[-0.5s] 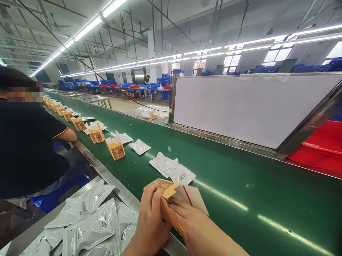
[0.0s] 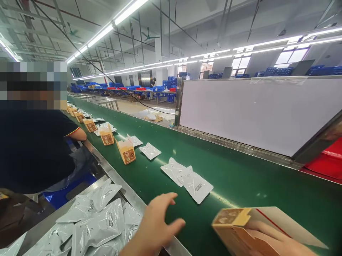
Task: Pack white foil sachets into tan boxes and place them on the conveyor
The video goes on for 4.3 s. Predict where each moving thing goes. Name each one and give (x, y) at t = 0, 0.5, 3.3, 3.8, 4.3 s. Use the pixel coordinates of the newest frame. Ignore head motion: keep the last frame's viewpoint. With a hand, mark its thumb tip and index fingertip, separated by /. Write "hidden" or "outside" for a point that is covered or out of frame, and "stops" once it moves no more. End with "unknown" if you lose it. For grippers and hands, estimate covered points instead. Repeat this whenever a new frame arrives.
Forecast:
tan box: (106, 134) (106, 134) (106, 134) (134, 149) (169, 191)
white foil sachet: (174, 171) (174, 171) (174, 171) (180, 182) (186, 194)
left hand: (179, 219)/(178, 197) (130, 162)/(110, 151) (120, 153)/(104, 146) (134, 160)/(132, 149) (163, 205)/(161, 182)

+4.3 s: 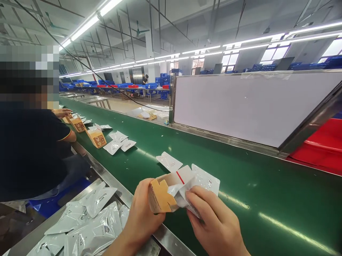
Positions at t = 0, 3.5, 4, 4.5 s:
tan box: hidden (130, 156) (130, 156) (139, 162)
white foil sachet: hidden hidden (137, 164) (149, 154)

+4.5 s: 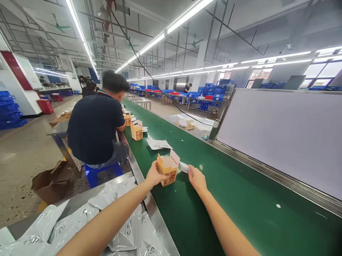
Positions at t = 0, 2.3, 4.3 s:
white foil sachet: (163, 144) (179, 159) hidden
right hand: (188, 170)/(188, 167) (183, 163)/(180, 159) (229, 236)/(231, 212)

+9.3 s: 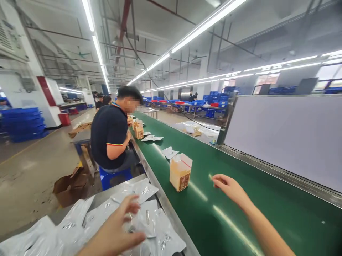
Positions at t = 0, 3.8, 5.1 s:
tan box: hidden (150, 143) (252, 243)
left hand: (152, 219)/(144, 186) (152, 147)/(146, 143) (234, 246)/(226, 213)
right hand: (212, 182)/(210, 185) (213, 185)/(210, 182) (236, 255)/(232, 227)

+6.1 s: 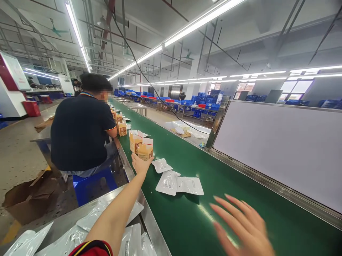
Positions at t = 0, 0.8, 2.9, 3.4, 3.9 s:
tan box: (145, 150) (199, 195) hidden hidden hidden
white foil sachet: (190, 186) (228, 185) hidden hidden hidden
tan box: (135, 142) (135, 142) (151, 163) (152, 177) hidden
left hand: (152, 158)/(132, 152) (184, 198)/(178, 174) (161, 176)/(148, 157) (160, 189)/(152, 165) outside/(185, 224)

